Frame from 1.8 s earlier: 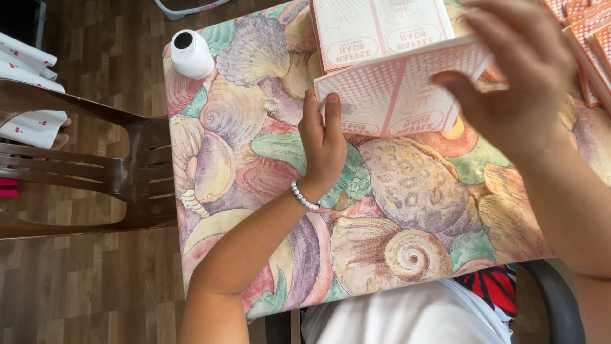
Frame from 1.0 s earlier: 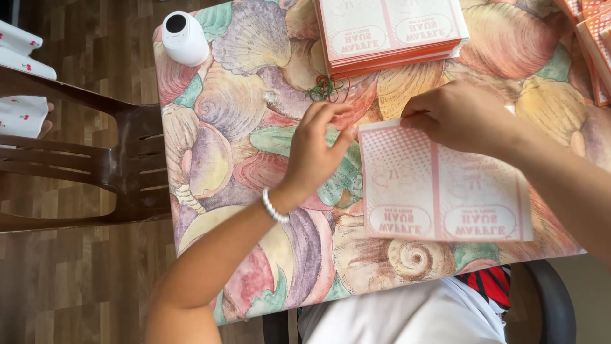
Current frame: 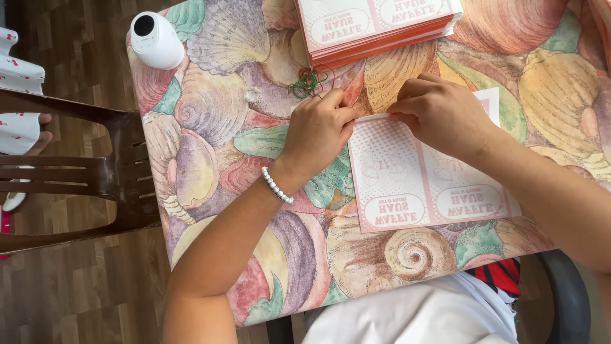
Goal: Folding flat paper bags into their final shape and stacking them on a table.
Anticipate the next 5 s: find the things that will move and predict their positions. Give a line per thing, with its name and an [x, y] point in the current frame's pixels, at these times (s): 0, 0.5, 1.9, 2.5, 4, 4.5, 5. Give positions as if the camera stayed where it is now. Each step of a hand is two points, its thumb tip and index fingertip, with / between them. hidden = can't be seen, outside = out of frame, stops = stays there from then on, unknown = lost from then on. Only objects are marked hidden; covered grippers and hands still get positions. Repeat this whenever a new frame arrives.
bunch of pink and white printed paper bags: [428, 164] [427, 163] [431, 98] [424, 93] [434, 178] [428, 168] [427, 164]
left hand: [353, 121]/[354, 121] [348, 115]/[359, 113] [354, 111]/[354, 85] [336, 104]/[339, 118] [345, 133]/[339, 114] [348, 129]/[354, 126] [367, 118]/[366, 123]
right hand: [396, 117]/[395, 113] [423, 107]/[388, 112] [502, 108]/outside [461, 92]/[479, 70] [393, 120]/[390, 123] [389, 121]/[388, 119] [404, 113]/[406, 110]

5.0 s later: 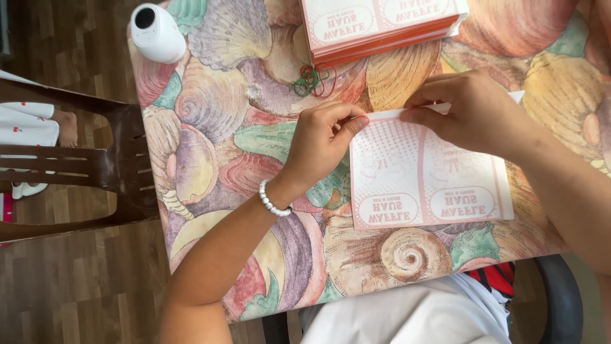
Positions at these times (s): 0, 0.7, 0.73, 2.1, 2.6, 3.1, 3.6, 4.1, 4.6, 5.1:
bunch of pink and white printed paper bags: [428, 166] [439, 128] [442, 125] [432, 103] [419, 102] [410, 119] [424, 179] [424, 174] [422, 174] [420, 178]
left hand: [369, 119]/[368, 123] [372, 130]/[374, 103] [371, 128]/[375, 105] [339, 121]/[345, 112] [338, 120]/[348, 125] [345, 132]/[346, 148] [340, 133]/[336, 121] [352, 135]/[354, 130] [350, 134]/[356, 131] [346, 129]/[350, 129]
right hand: [406, 114]/[408, 111] [508, 74]/[517, 60] [512, 69]/[522, 50] [481, 99]/[514, 48] [467, 109]/[552, 30] [415, 49]/[419, 60] [387, 122]/[387, 119] [386, 121]/[380, 116] [392, 123]/[385, 122] [399, 121]/[398, 117]

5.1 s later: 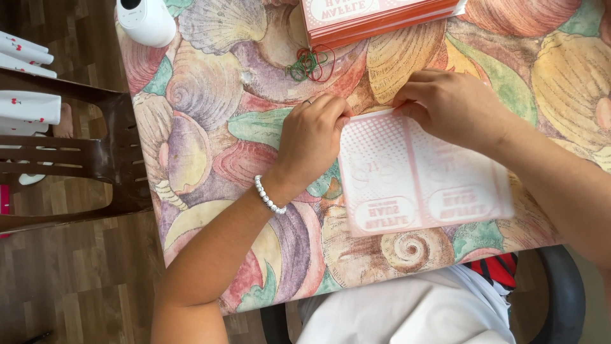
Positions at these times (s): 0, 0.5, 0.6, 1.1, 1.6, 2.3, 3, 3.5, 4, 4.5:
bunch of pink and white printed paper bags: [422, 168] [421, 134] [408, 129] [410, 73] [414, 81] [403, 92] [419, 131] [423, 166] [424, 164] [416, 160]
left hand: [345, 117]/[349, 117] [325, 74]/[318, 32] [314, 67]/[303, 25] [327, 84]/[330, 65] [316, 96]/[323, 100] [318, 99]/[324, 116] [335, 115]/[324, 72] [344, 116]/[350, 110] [344, 117]/[345, 116] [348, 104]/[350, 94]
right hand: [401, 108]/[399, 105] [523, 72]/[504, 5] [510, 78]/outside [508, 76]/outside [476, 83]/[495, 36] [412, 73]/[435, 11] [427, 30]/[431, 37] [399, 101]/[395, 103] [398, 106]/[390, 100] [407, 100]/[404, 103]

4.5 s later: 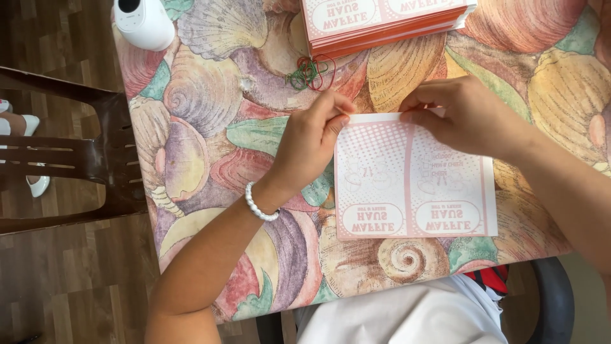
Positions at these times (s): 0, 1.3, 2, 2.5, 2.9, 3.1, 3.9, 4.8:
bunch of pink and white printed paper bags: [413, 175] [410, 105] [420, 106] [424, 100] [420, 99] [422, 99] [401, 117] [402, 170]
left hand: [347, 119]/[350, 109] [329, 106]/[334, 82] [325, 111]/[325, 116] [328, 107]/[338, 95] [328, 112]/[332, 110] [330, 114]/[332, 125] [325, 116]/[324, 136] [318, 110]/[332, 106]
right hand: [406, 115]/[402, 117] [488, 97]/[504, 59] [476, 99]/[490, 83] [481, 101]/[502, 68] [469, 103]/[483, 79] [469, 101]/[480, 83] [384, 79]/[391, 57] [470, 106]/[475, 93]

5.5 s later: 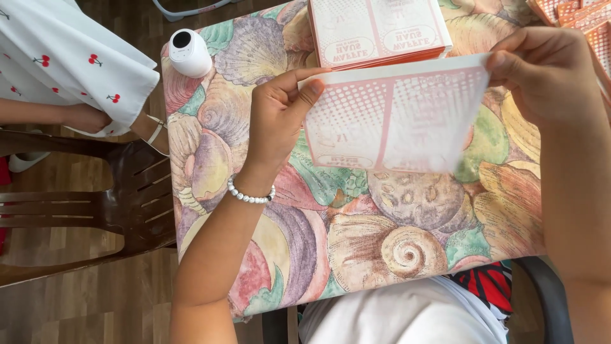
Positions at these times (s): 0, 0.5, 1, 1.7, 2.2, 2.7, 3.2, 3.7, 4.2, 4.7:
bunch of pink and white printed paper bags: [391, 117] [393, 94] [378, 104] [403, 123] [386, 125] [391, 87] stops
left hand: [320, 80]/[328, 72] [322, 84]/[327, 78] [310, 75]/[322, 71] [327, 83]/[331, 59] [299, 82]/[304, 78] [317, 82]/[322, 76] [320, 91]/[313, 111] [317, 90]/[318, 100] [319, 95]/[323, 93] [319, 96]/[322, 100]
right hand: [496, 58]/[492, 54] [465, 77]/[471, 60] [551, 36]/[546, 32] [493, 53]/[490, 41] [499, 107]/[451, 57] [443, 95]/[448, 73] [436, 91]/[446, 72] [429, 91]/[440, 71] [432, 88]/[451, 72] [431, 88]/[444, 74]

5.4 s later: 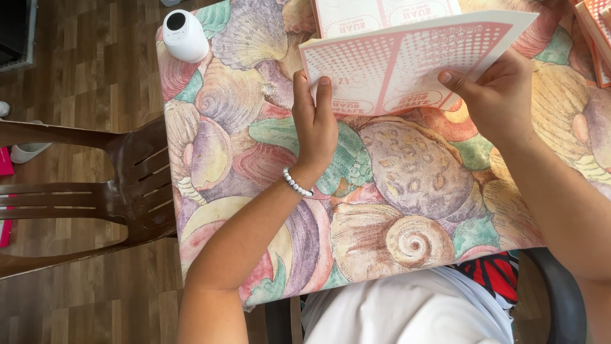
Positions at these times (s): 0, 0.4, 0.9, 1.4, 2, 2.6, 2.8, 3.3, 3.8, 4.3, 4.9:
bunch of pink and white printed paper bags: [399, 67] [399, 66] [395, 72] [382, 90] [407, 172] stops
left hand: [320, 81]/[323, 90] [325, 83]/[326, 94] [324, 83]/[325, 99] [330, 99]/[330, 113] [345, 128]/[346, 114] [346, 125]/[347, 125] [346, 126]/[346, 124] [343, 126]/[346, 124] [342, 125]/[346, 126] [341, 126]/[345, 128] [356, 126]/[344, 134]
right hand: [440, 72]/[450, 60] [441, 72]/[450, 63] [431, 56]/outside [385, 32]/[383, 42] [375, 115]/[377, 123] [375, 118]/[371, 117] [381, 117]/[374, 119] [382, 115]/[381, 118] [383, 116]/[381, 117] [391, 114]/[384, 119] [389, 131]/[385, 127]

